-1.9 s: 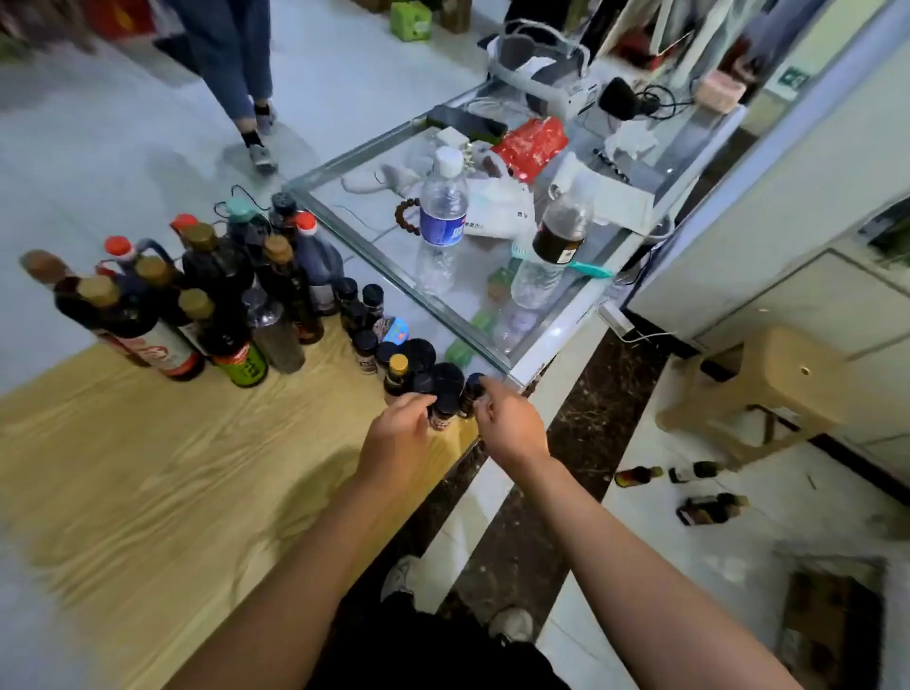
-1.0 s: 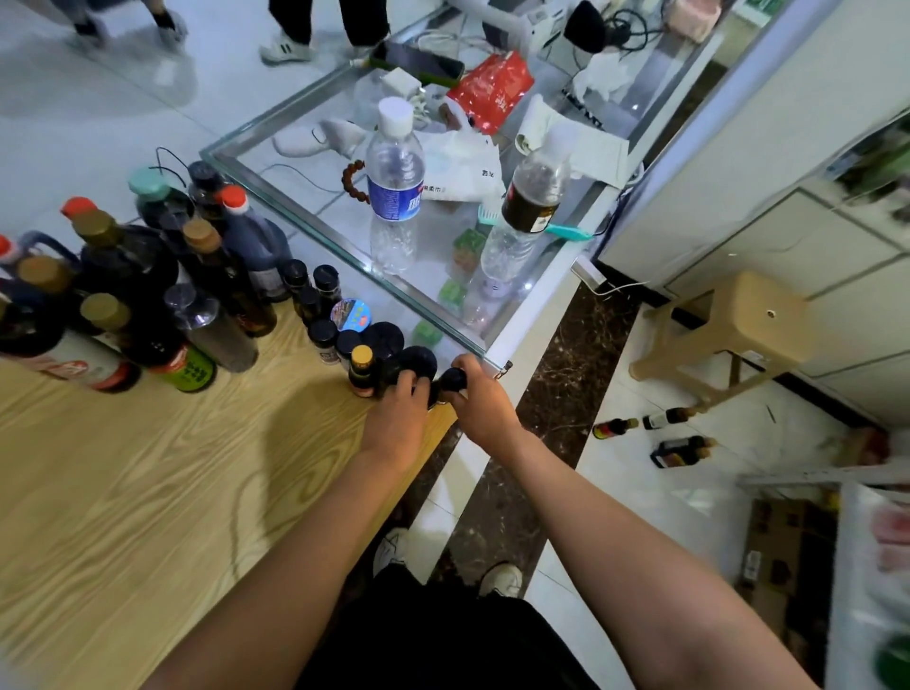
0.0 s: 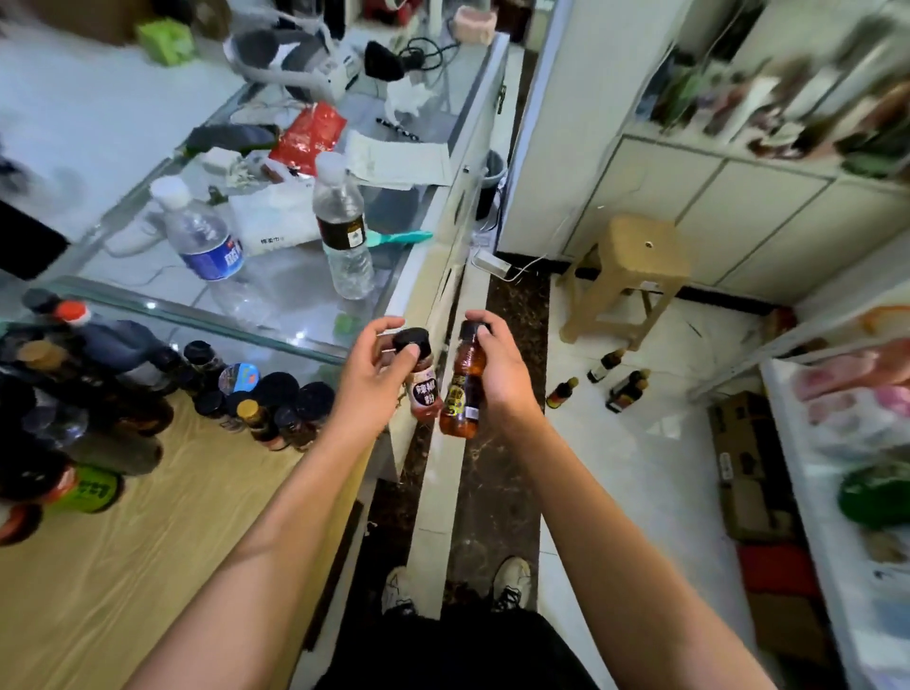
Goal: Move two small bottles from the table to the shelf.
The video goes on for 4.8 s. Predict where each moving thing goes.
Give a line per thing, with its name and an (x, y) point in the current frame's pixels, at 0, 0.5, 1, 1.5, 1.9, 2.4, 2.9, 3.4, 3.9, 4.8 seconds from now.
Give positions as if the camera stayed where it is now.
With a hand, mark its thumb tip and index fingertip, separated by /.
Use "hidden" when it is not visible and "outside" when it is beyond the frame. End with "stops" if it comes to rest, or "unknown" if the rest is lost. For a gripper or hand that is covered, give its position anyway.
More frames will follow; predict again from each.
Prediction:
chili powder shaker with black cap: (419, 373) (696, 341) outside outside outside hidden outside outside outside outside
small orange oil bottle with black cap: (464, 381) (757, 391) outside outside hidden hidden hidden hidden hidden hidden
left hand: (413, 346)/(407, 321) (713, 299)/(706, 272) outside outside unknown
right hand: (483, 332)/(463, 314) (767, 347)/(799, 328) outside unknown

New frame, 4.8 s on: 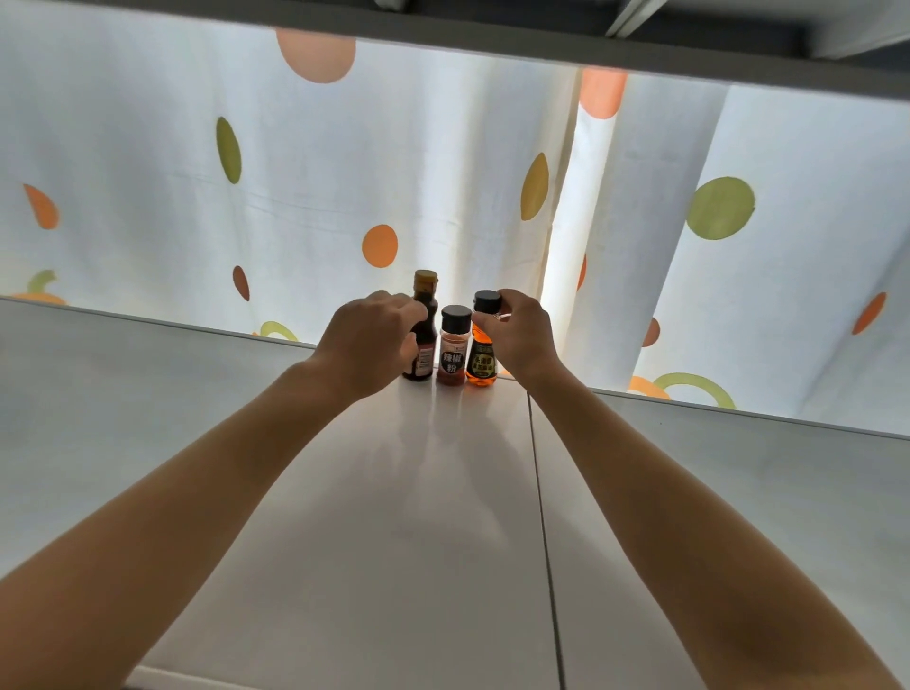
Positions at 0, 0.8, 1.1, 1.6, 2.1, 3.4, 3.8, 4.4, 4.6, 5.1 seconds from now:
left hand: (405, 332)/(412, 320) (375, 430)/(367, 348) (368, 546)/(345, 444) unknown
right hand: (475, 312)/(482, 300) (436, 418)/(458, 358) (395, 515)/(424, 426) outside unknown

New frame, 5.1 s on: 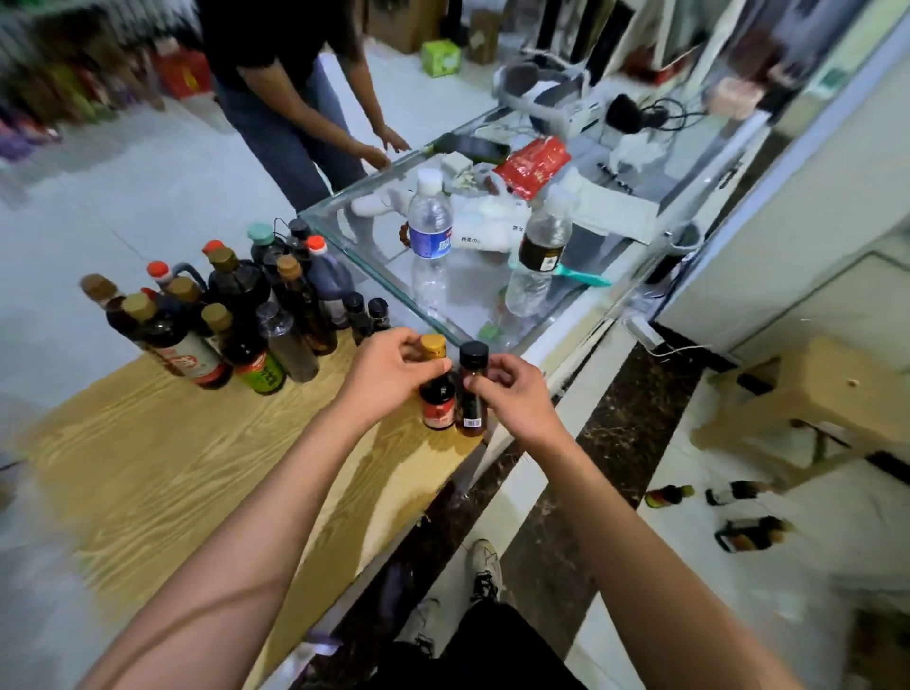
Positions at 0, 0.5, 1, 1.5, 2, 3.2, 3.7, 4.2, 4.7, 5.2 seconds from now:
small dark sauce bottle with gold cap and red label: (437, 384) (650, 457) outside hidden hidden hidden hidden hidden hidden hidden
small amber oil bottle with black cap: (472, 388) (702, 478) outside hidden hidden hidden hidden hidden hidden hidden
left hand: (449, 366)/(437, 354) (691, 438)/(668, 413) outside unknown
right hand: (467, 383)/(474, 369) (700, 470)/(706, 455) outside unknown

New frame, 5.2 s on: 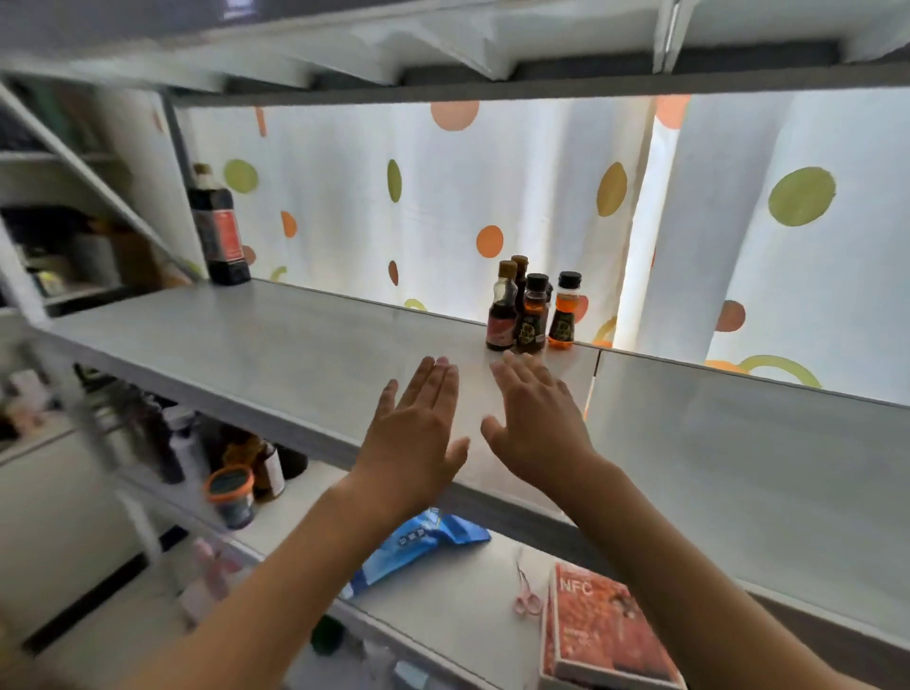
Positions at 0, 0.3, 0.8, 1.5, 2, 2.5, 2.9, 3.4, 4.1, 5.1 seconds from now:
left hand: (472, 428)/(453, 353) (379, 517)/(335, 425) outside unknown
right hand: (482, 410)/(492, 354) (401, 489)/(396, 419) outside unknown

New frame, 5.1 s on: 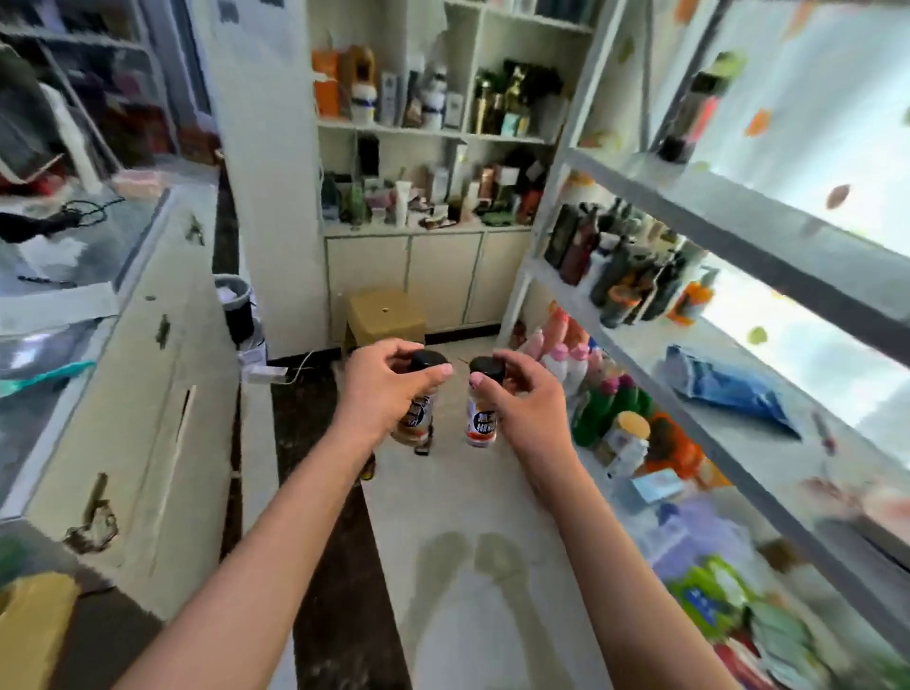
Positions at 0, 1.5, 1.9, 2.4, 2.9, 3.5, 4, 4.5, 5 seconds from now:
pepper shaker with black cap: (418, 400) outside outside outside outside outside outside outside hidden
black pepper shaker with black cap: (483, 403) outside outside outside outside outside outside outside hidden
left hand: (454, 371)/(431, 351) outside outside outside outside outside outside (830, 317)/(849, 260) (533, 365)/(518, 313)
right hand: (472, 377)/(486, 361) outside outside outside outside outside outside (833, 324)/(864, 278) (557, 350)/(563, 299)

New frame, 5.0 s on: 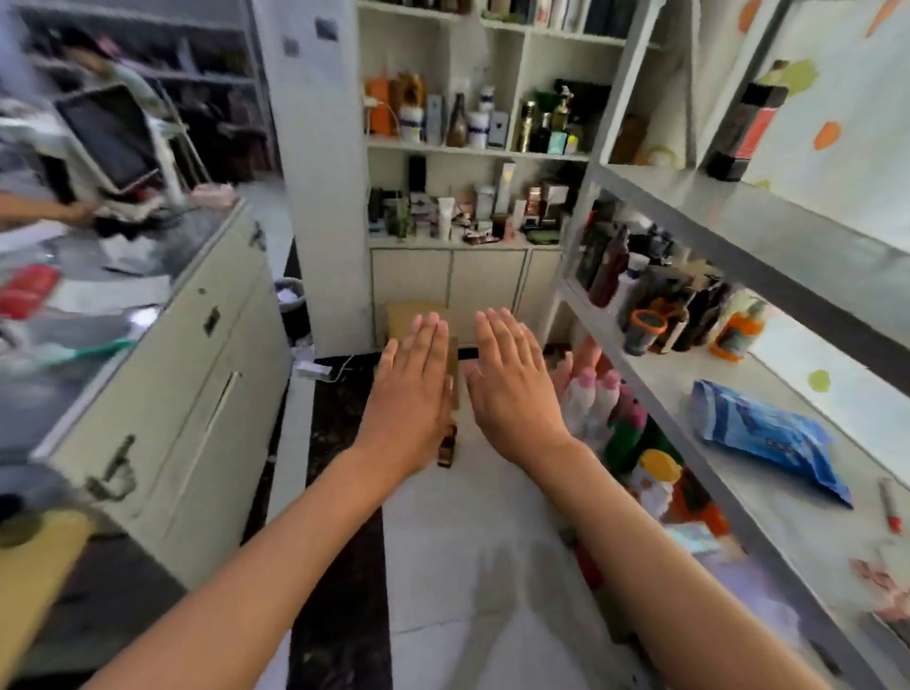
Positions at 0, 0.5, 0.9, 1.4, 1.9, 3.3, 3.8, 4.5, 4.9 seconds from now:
small dark bottle with black cap and white label: hidden outside outside outside outside outside (5, 502) (616, 380) (902, 385)
small oil bottle with black cap and black label: hidden outside outside outside hidden outside (49, 474) (673, 399) outside
left hand: (447, 375)/(436, 321) outside outside outside outside outside outside (660, 358)/(634, 344) outside
right hand: (471, 362)/(484, 310) outside outside outside outside outside (11, 452)/(30, 428) (680, 355)/(698, 342) outside

